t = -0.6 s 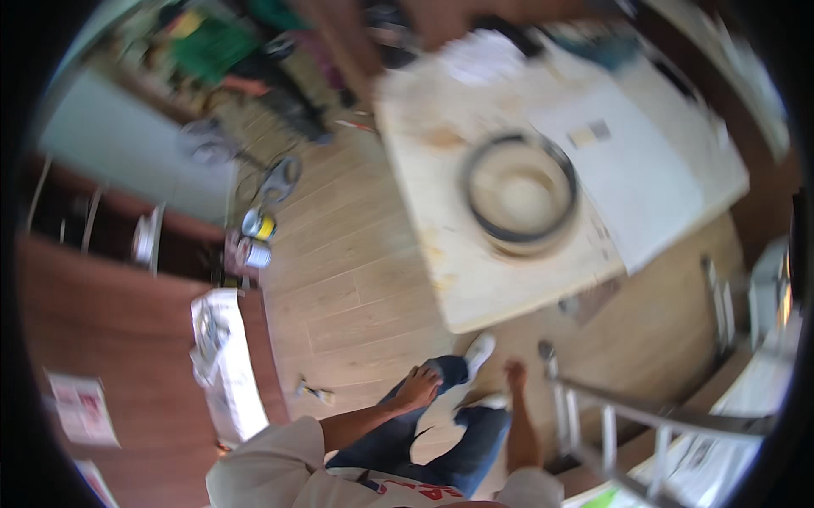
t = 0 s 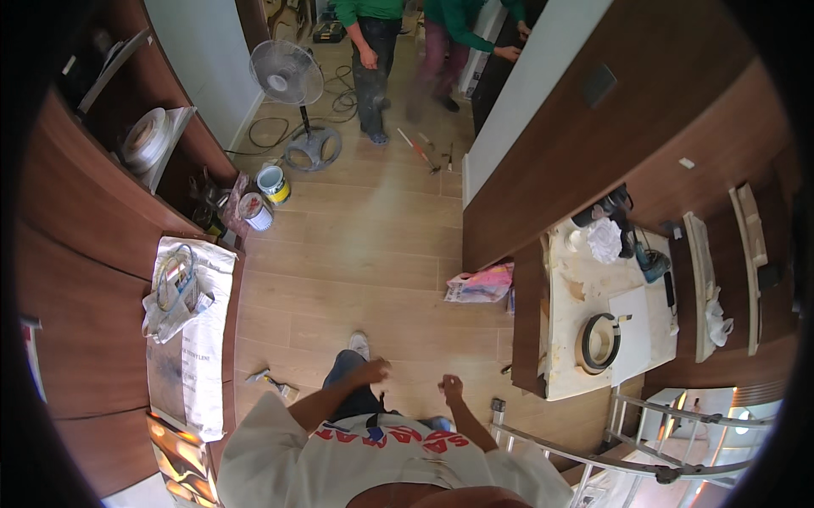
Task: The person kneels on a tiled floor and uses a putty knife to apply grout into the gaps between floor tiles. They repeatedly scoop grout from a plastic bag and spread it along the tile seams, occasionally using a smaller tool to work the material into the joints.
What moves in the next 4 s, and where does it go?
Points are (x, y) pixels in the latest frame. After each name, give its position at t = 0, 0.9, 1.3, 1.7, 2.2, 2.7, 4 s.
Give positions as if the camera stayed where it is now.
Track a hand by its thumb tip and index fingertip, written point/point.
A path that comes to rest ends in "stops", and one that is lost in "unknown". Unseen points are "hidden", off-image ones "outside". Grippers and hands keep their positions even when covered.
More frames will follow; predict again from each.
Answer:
left hand: (386, 375)/(391, 370) (339, 270)/(340, 276) (323, 252)/(327, 256) (297, 216)/(301, 222) (325, 188)/(332, 193) (408, 222)/(413, 227) (591, 169)/(573, 141)
right hand: (442, 375)/(442, 375) (404, 228)/(402, 228) (413, 205)/(411, 209) (374, 270)/(372, 272) (413, 254)/(417, 253) (607, 282)/(617, 284) (765, 285)/(771, 321)

